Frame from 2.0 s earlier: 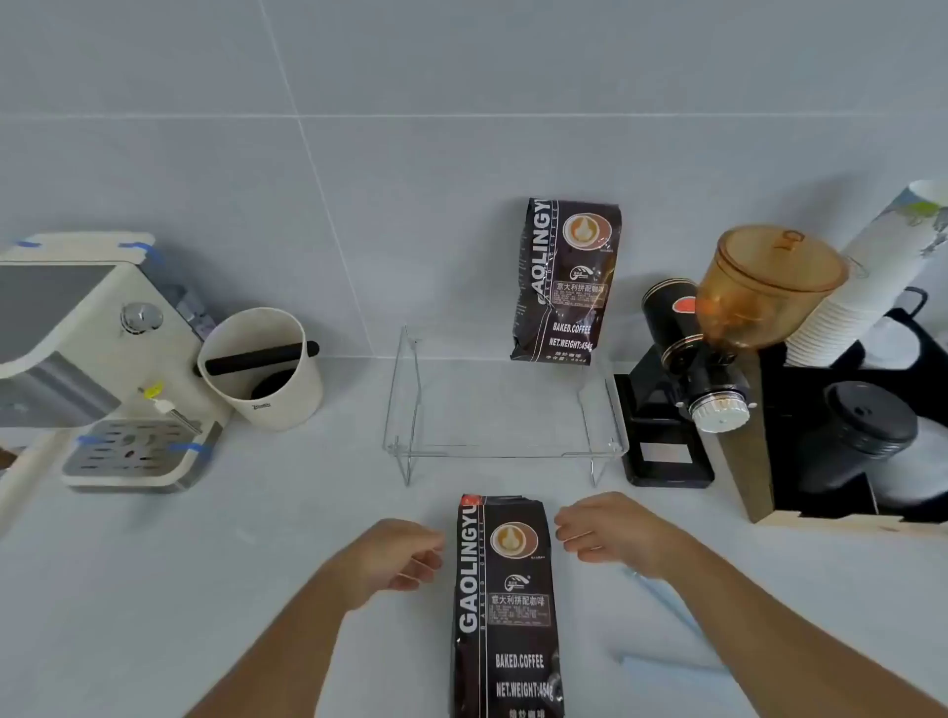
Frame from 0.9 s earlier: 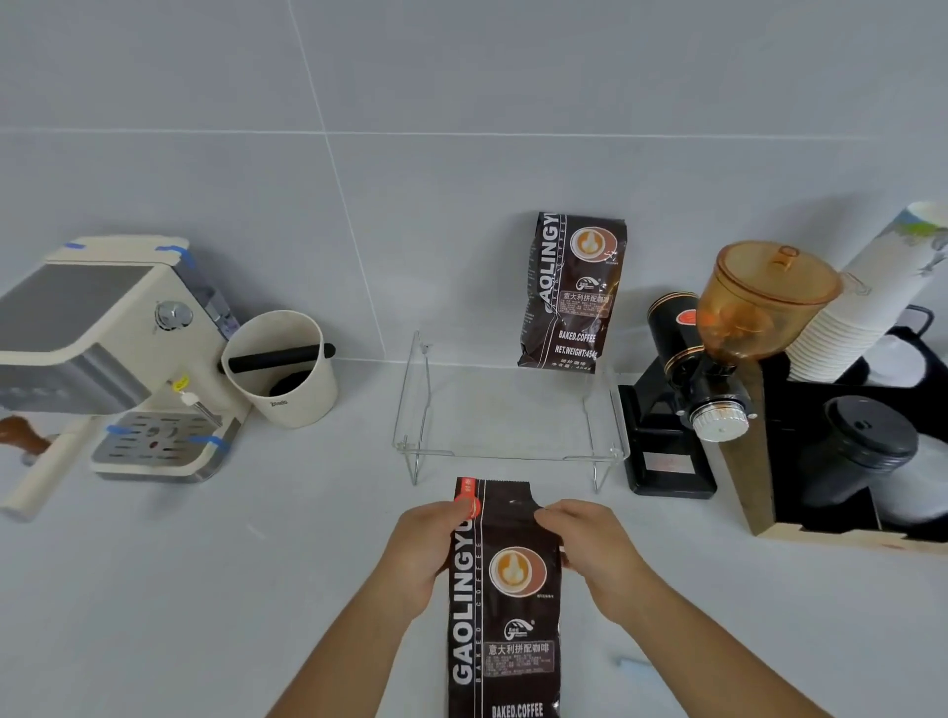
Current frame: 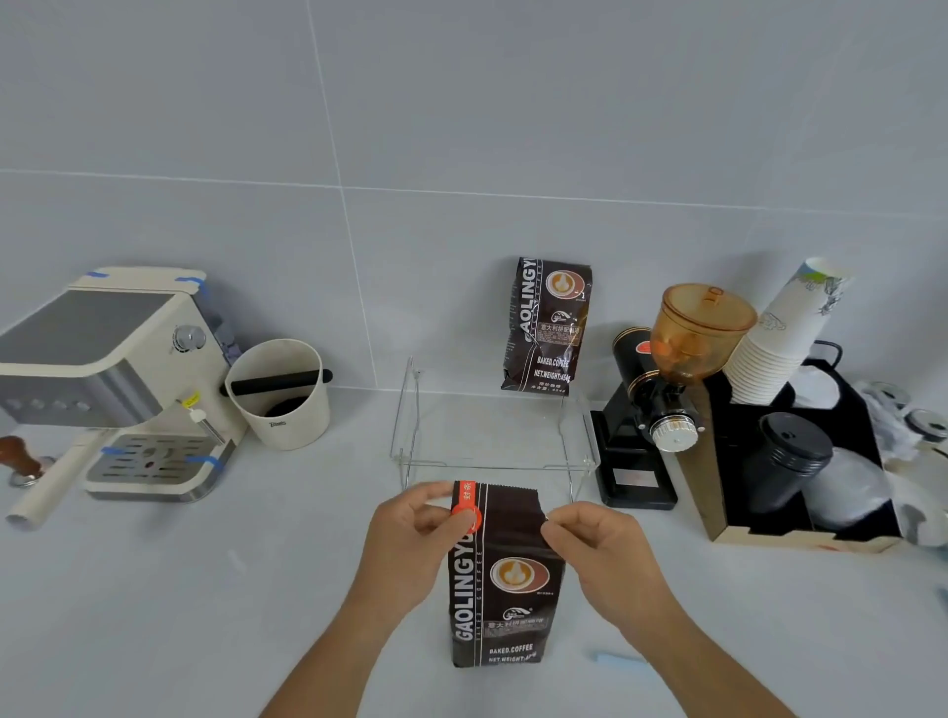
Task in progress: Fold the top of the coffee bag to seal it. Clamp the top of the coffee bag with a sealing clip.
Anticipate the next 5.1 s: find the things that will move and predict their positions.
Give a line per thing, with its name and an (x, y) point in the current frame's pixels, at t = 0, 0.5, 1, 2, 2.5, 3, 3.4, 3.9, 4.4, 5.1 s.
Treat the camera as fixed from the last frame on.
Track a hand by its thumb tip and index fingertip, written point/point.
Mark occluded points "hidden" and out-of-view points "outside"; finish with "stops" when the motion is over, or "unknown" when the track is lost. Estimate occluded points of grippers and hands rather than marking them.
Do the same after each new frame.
dark brown coffee bag: (505, 577) (497, 592) (497, 615) (502, 636) (501, 625) (503, 621) (499, 612) (497, 613) (493, 613) (494, 605)
light blue sealing clip: (619, 659) (619, 659) (619, 659) (619, 659) (619, 659) (649, 618) (653, 574) (537, 510) (486, 538) (484, 556)
left hand: (471, 513)/(470, 489) (462, 524)/(470, 510) (465, 552)/(475, 551) (480, 582)/(481, 591) (466, 575)/(478, 576) (437, 587)/(460, 573) (433, 575)/(449, 562) (432, 575)/(453, 559) (435, 567)/(452, 552) (442, 562)/(455, 546)
right hand: (547, 529)/(540, 530) (509, 527)/(503, 517) (513, 549)/(511, 562) (524, 582)/(519, 587) (610, 569)/(609, 565) (696, 655)/(693, 664) (694, 614)/(692, 623) (584, 539)/(580, 540) (540, 533)/(534, 543) (543, 575)/(530, 549)

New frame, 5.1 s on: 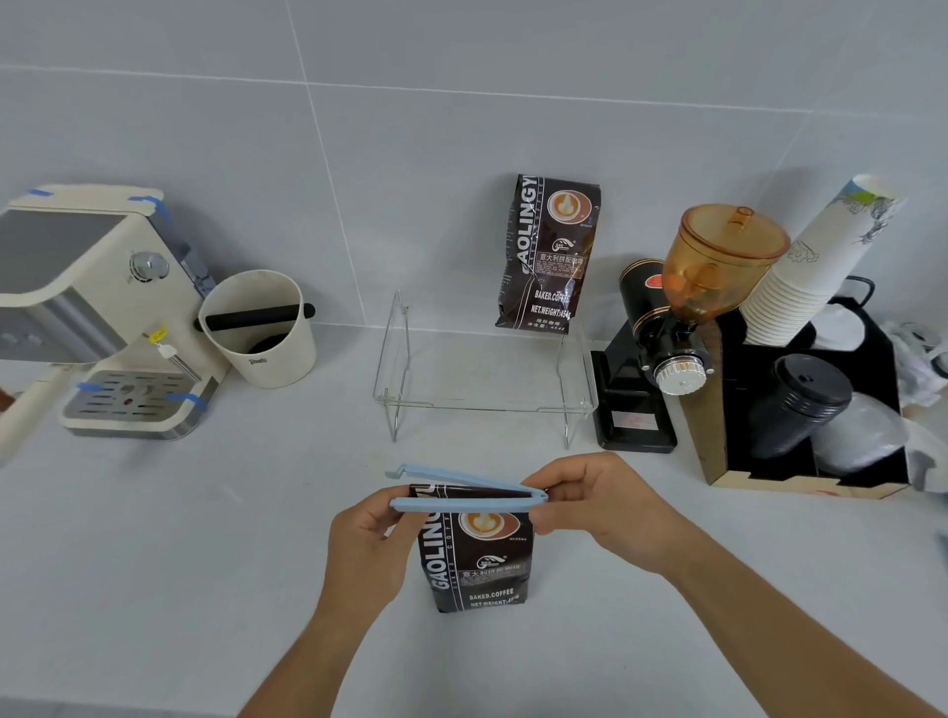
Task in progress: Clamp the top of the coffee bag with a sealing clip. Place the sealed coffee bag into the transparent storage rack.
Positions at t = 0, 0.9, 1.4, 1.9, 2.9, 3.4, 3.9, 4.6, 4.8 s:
dark brown coffee bag: (477, 551) (475, 547) (476, 548) (476, 546) (472, 527) (468, 406) (461, 285) (435, 245) (436, 253)
light blue sealing clip: (468, 502) (464, 495) (466, 495) (464, 488) (463, 468) (461, 326) (444, 176) (420, 159) (423, 174)
left hand: (424, 506)/(436, 492) (418, 507)/(412, 482) (417, 502)/(375, 504) (420, 500)/(414, 507) (437, 539)/(424, 490) (426, 414)/(412, 364) (419, 283)/(419, 240) (406, 235)/(401, 192) (409, 243)/(404, 202)
right hand: (528, 523)/(516, 497) (529, 500)/(518, 493) (528, 500)/(521, 493) (526, 509)/(521, 466) (517, 524)/(498, 512) (516, 403)/(498, 394) (507, 277)/(499, 264) (471, 249)/(461, 245) (472, 258)/(461, 255)

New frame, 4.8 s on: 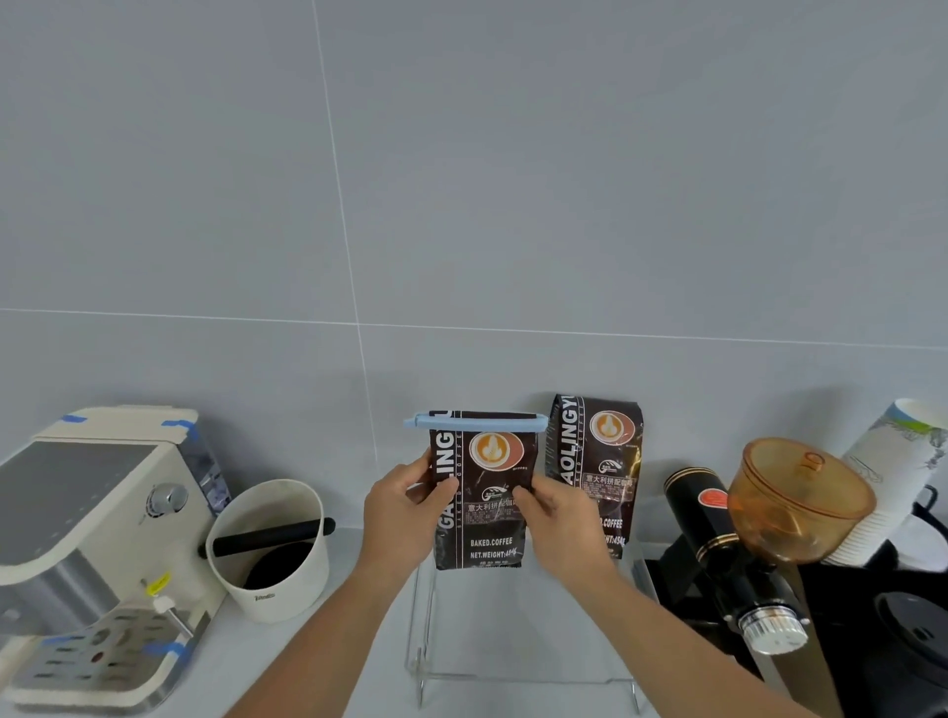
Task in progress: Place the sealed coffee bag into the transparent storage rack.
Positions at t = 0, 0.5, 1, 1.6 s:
light blue sealing clip: (477, 423) (474, 417) (477, 395) (477, 395)
right hand: (520, 492)/(507, 488) (515, 488)/(502, 468) (515, 468)/(500, 446) (513, 465)/(500, 450)

